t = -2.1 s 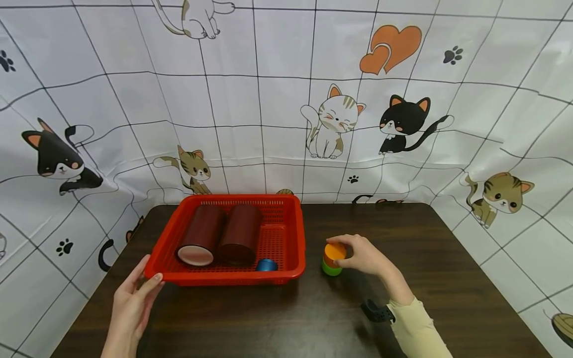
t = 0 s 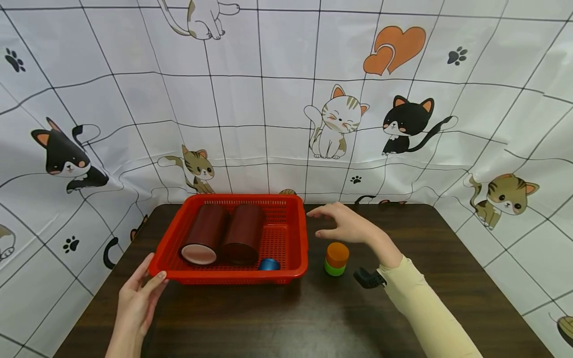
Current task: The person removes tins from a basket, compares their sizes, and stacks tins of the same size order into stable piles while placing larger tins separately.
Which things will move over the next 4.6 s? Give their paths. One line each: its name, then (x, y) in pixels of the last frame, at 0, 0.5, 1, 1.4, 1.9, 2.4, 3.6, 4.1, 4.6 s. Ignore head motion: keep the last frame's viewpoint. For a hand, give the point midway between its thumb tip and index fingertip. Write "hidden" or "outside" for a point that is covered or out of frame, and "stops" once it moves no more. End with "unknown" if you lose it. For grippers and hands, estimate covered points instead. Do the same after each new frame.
right hand: (309, 225) (297, 225) (284, 226) (275, 227) (268, 234) (264, 242) (265, 254) (265, 260) (266, 262)

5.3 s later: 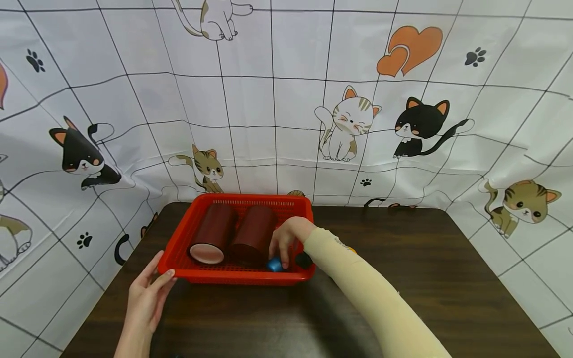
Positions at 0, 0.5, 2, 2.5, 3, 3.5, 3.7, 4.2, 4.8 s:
small blue tin: (277, 265) (277, 262) (281, 247) (295, 241) (314, 237) (331, 237) (337, 237) (346, 236) (349, 241)
right hand: (272, 263) (275, 259) (274, 244) (288, 237) (306, 235) (323, 234) (328, 234) (338, 234) (340, 238)

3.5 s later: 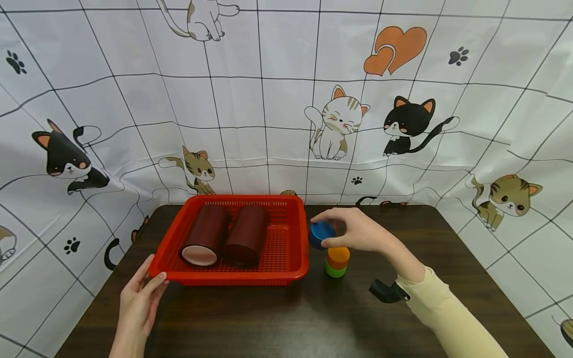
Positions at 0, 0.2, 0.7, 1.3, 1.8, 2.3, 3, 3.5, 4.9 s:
small blue tin: (322, 235) (328, 235) (337, 234) (340, 238) (341, 242) (341, 247) stops
right hand: (314, 232) (320, 233) (329, 232) (332, 236) (333, 239) (333, 244) stops

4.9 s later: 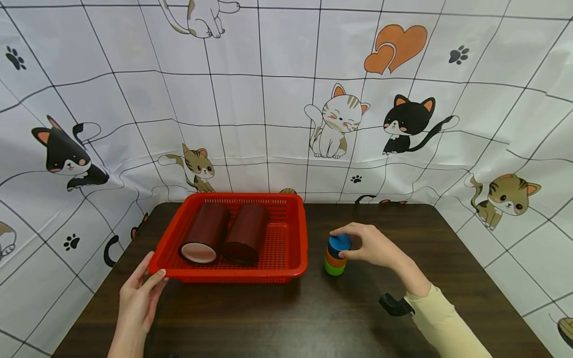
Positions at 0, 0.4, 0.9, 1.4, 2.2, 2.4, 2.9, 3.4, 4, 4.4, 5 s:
right hand: (332, 244) (332, 244) (332, 243) (329, 239) (298, 219) (289, 215) (271, 211) (257, 216) (241, 230) (237, 241) (237, 250)

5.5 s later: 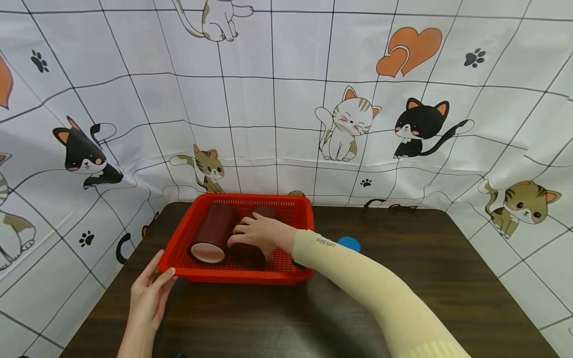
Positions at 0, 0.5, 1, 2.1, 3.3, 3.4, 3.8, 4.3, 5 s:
large maroon cylindrical tin: (254, 239) (258, 239) (256, 239) (260, 234) (268, 235) (270, 234) (280, 222) (303, 207) (362, 201)
right hand: (245, 254) (245, 254) (239, 236) (245, 224) (260, 220) (261, 220) (274, 209) (298, 195) (358, 185)

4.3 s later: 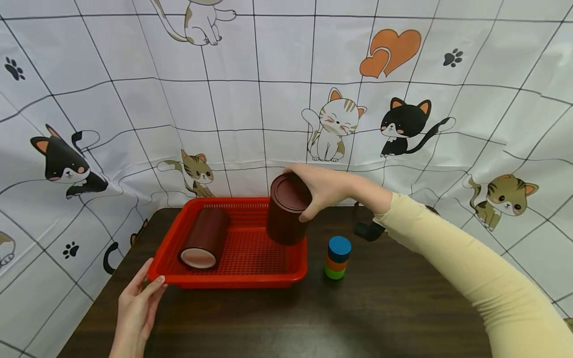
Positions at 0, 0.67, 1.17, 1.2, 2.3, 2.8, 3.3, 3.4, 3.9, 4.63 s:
large maroon cylindrical tin: (289, 209) (347, 201) (379, 208) (380, 208) (389, 227) (394, 232) (391, 238) (391, 240) (387, 247) (385, 253)
right hand: (287, 196) (345, 185) (375, 194) (377, 195) (383, 215) (384, 222) (385, 227) (385, 229) (385, 235) (385, 238)

